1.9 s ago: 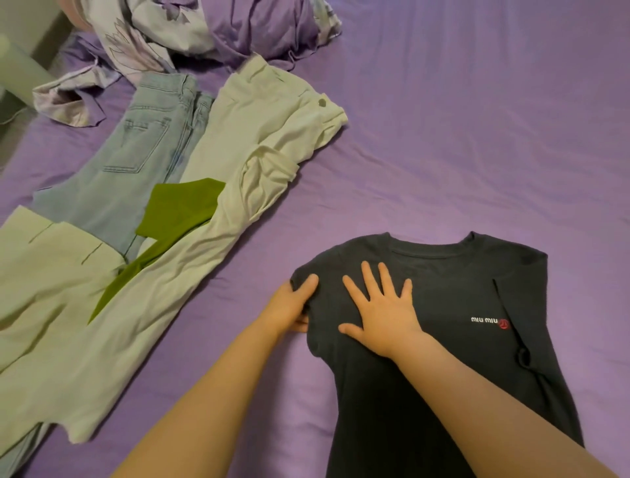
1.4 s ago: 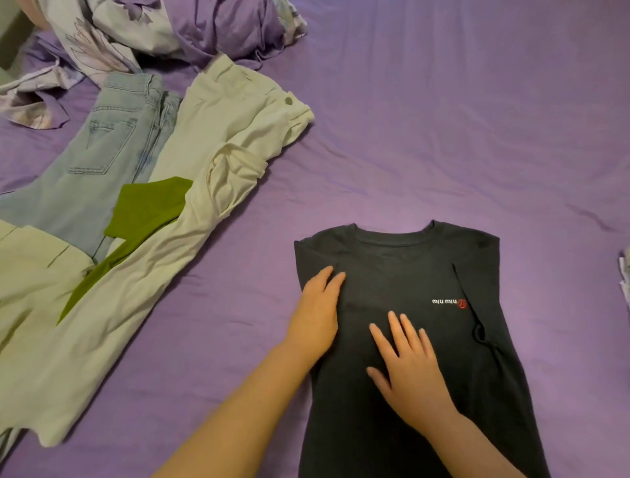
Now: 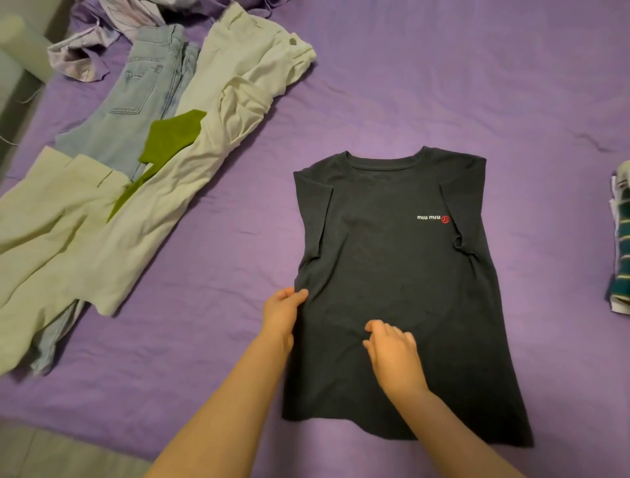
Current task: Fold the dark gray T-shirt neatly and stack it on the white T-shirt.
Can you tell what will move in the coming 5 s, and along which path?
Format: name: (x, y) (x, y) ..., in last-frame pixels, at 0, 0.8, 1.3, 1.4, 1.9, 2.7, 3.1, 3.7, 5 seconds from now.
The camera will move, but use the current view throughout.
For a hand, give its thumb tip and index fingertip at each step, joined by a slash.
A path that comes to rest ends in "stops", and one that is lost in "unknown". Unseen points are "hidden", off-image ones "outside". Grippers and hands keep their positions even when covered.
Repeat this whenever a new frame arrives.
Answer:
dark gray T-shirt: (399, 291) (406, 296) (404, 302) (405, 306) (416, 320) (413, 295) (398, 230) (395, 221) (342, 229)
left hand: (306, 293)/(306, 296) (336, 383)/(330, 378) (331, 393)/(327, 391) (317, 389)/(323, 402) (328, 428)/(319, 427) (310, 355)/(320, 359) (292, 212)/(302, 208) (316, 174)/(325, 178) (322, 219)/(302, 218)
right hand: (363, 331)/(364, 317) (433, 378)/(430, 375) (491, 398)/(504, 378) (512, 395)/(523, 385) (538, 416)/(549, 439) (505, 348)/(503, 342) (500, 177)/(491, 175) (460, 174)/(465, 166) (375, 225)/(387, 208)

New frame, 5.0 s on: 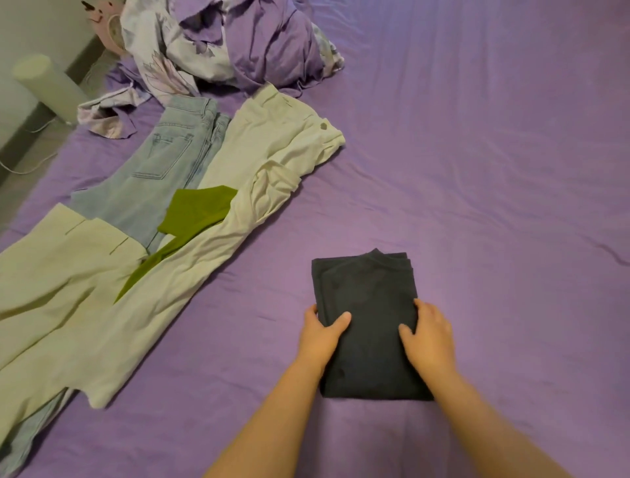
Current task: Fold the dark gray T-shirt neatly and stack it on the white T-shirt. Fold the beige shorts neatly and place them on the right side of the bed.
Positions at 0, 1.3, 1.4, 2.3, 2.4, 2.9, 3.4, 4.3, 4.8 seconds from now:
dark gray T-shirt: (369, 327) outside outside outside stops
beige shorts: (54, 291) (54, 291) (54, 291) (54, 291) (54, 291) (54, 291) (54, 291) outside outside
left hand: (350, 314)/(324, 305) outside outside outside/(609, 429) (585, 439)/(566, 439) (318, 423)/(315, 428) (126, 355)/(127, 368) (101, 316)/(93, 299) outside
right hand: (403, 324)/(413, 303) outside outside outside outside/(619, 398) (379, 416)/(381, 376) (184, 329)/(203, 311) (105, 285)/(106, 258) outside

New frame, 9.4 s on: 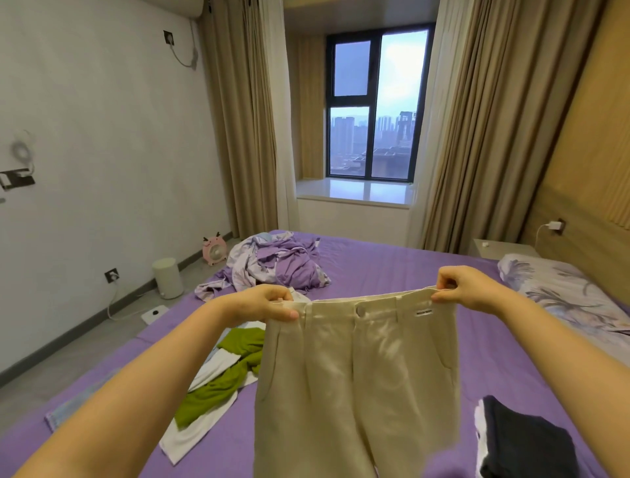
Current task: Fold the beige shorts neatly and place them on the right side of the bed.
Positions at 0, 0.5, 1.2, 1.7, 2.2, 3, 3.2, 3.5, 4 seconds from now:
beige shorts: (359, 384) (350, 354) (334, 354) (331, 362) (328, 358) (341, 370) (349, 331) (354, 318) (341, 421)
left hand: (298, 314)/(290, 311) (312, 287)/(308, 289) (303, 256)/(289, 268) (345, 264)/(345, 266) (339, 266)/(341, 265) (315, 289)/(317, 295) (327, 260)/(330, 264) (331, 279)/(332, 288) (307, 447)/(311, 437)
right hand: (431, 299)/(441, 296) (433, 290)/(440, 287) (406, 273)/(405, 272) (346, 269)/(345, 264) (363, 262)/(371, 246) (360, 290)/(357, 297) (372, 268)/(376, 276) (375, 281)/(377, 298) outside

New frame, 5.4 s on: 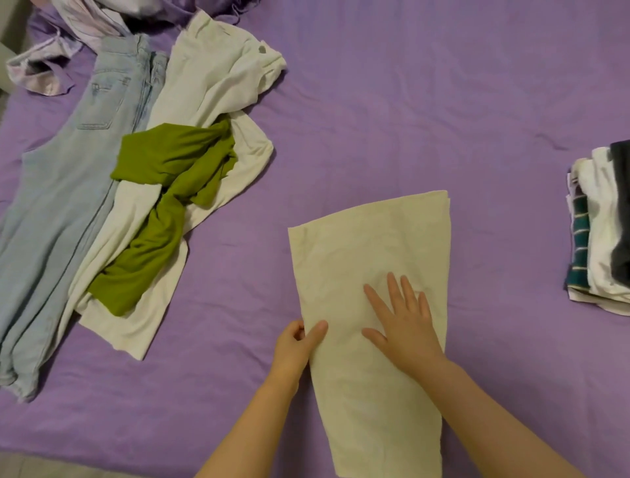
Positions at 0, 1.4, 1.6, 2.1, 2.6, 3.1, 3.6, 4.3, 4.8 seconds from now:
beige shorts: (374, 330) (395, 297) (396, 296) (386, 294) (398, 291) (384, 299) (385, 295) (384, 296) (383, 315)
left hand: (325, 323)/(319, 329) (413, 221)/(397, 229) (421, 206)/(415, 220) (376, 206)/(381, 219) (388, 199)/(395, 203) (316, 239)/(305, 245) (308, 222)/(312, 228) (333, 216)/(312, 206) (334, 310)/(320, 307)
right hand: (362, 324)/(371, 281) (453, 230)/(433, 196) (438, 219)/(417, 186) (451, 229)/(439, 226) (443, 235)/(461, 236) (449, 228)/(460, 248) (480, 230)/(489, 246) (475, 228)/(483, 222) (389, 287)/(393, 255)

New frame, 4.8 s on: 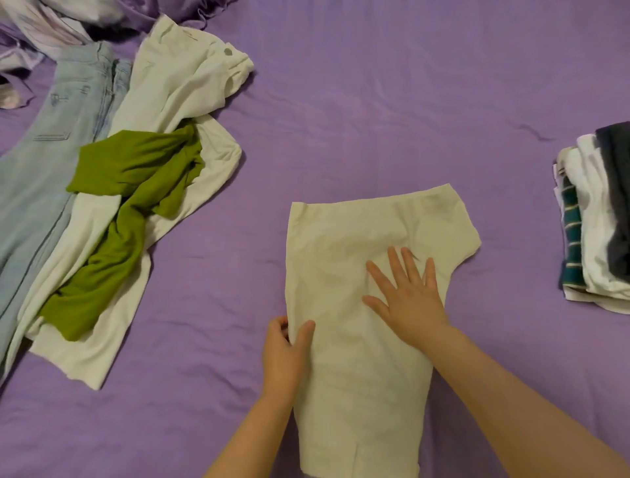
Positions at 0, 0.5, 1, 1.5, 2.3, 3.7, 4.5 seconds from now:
beige shorts: (364, 325) (366, 332) (378, 308) (379, 262) (374, 260) outside outside
left hand: (310, 322)/(296, 320) (312, 388)/(319, 394) (321, 337)/(314, 330) (318, 254)/(342, 260) (335, 250)/(308, 223) (580, 429)/(570, 405) (538, 451)/(542, 470)
right hand: (368, 294)/(374, 259) (350, 386)/(344, 345) outside/(380, 327) (399, 229)/(428, 189) (392, 248)/(445, 218) outside (629, 434)/outside

